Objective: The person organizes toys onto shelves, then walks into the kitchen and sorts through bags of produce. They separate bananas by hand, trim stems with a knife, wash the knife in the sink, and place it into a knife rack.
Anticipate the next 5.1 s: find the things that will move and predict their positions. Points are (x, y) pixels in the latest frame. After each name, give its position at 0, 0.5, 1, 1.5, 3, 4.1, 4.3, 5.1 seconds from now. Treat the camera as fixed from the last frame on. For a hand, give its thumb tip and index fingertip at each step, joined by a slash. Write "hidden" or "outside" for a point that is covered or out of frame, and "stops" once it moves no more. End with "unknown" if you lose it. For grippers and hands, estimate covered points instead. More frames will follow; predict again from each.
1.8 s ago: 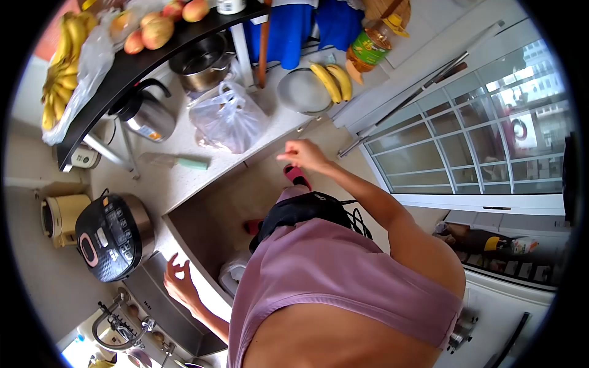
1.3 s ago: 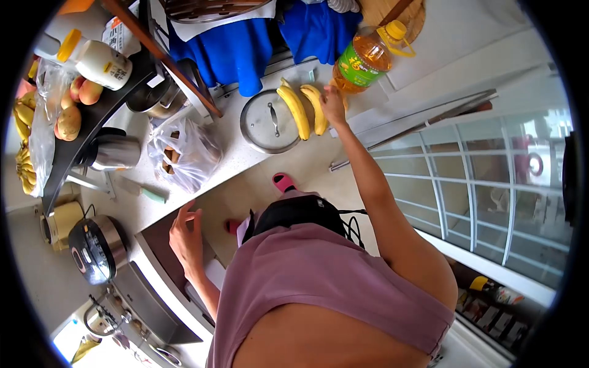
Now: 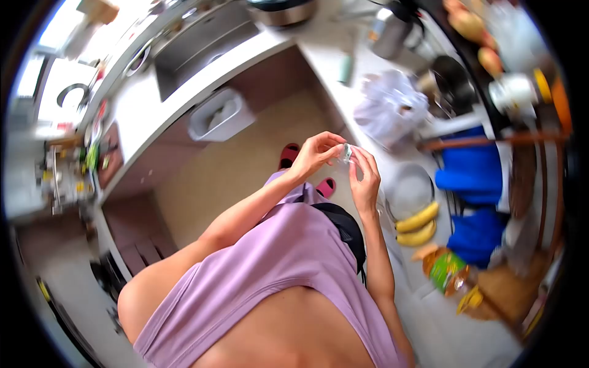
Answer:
small clear plastic wrapper: (343, 154) (234, 114) hidden hidden hidden hidden hidden hidden
knife with mint-green handle: (348, 57) (348, 57) (348, 57) (348, 57) (214, 16) (218, 13) (217, 23) (217, 19)
left hand: (341, 147)/(343, 142) (223, 111)/(220, 105) (213, 112)/(210, 106) (289, 75)/(296, 69) (205, 57)/(204, 58) (211, 18)/(214, 20) (216, 16)/(218, 10) (212, 25)/(210, 18)
right hand: (353, 162)/(354, 148) (244, 113)/(237, 91) (315, 127)/(318, 110) (346, 135)/(346, 140) (236, 17)/(239, 10) (225, 15)/(230, 14) (221, 20)/(223, 25) (223, 17)/(223, 22)

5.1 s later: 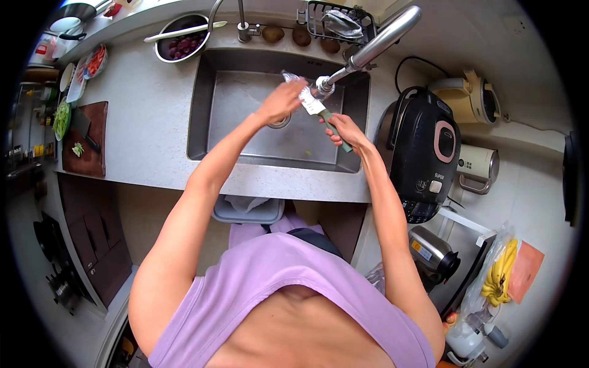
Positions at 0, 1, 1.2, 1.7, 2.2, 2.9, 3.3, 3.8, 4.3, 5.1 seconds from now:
knife with mint-green handle: (316, 108) (327, 96) (346, 82) (314, 111) (293, 127) (290, 156) (289, 172) (218, 164) hidden hidden
left hand: (303, 105)/(306, 84) (297, 82)/(290, 75) (314, 98)/(318, 94) (255, 116)/(256, 114) (266, 131)/(263, 118) (249, 137)/(242, 119) (242, 177)/(250, 144) (140, 211)/(135, 196) (80, 246)/(77, 239) (62, 228)/(60, 224)
right hand: (327, 120)/(321, 123) (358, 106)/(356, 102) (371, 81)/(370, 81) (326, 124)/(333, 123) (318, 150)/(327, 149) (305, 171)/(306, 168) (295, 182)/(298, 182) (232, 199)/(240, 183) unknown

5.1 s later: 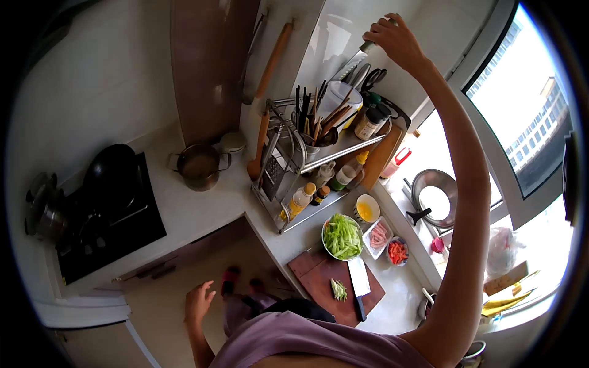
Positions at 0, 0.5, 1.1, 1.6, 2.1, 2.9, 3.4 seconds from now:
knife with mint-green handle: (354, 61) (331, 66) hidden hidden hidden hidden hidden
left hand: (213, 293)/(209, 282) (203, 249)/(203, 238) (219, 235)/(224, 227) (345, 313)/(352, 308) outside (402, 353)/(407, 349) (414, 351)/(425, 354)
right hand: (380, 35)/(371, 34) (349, 45)/(336, 45) (370, 78)/(363, 69) (346, 313)/(349, 312) outside (409, 359)/(408, 361) outside

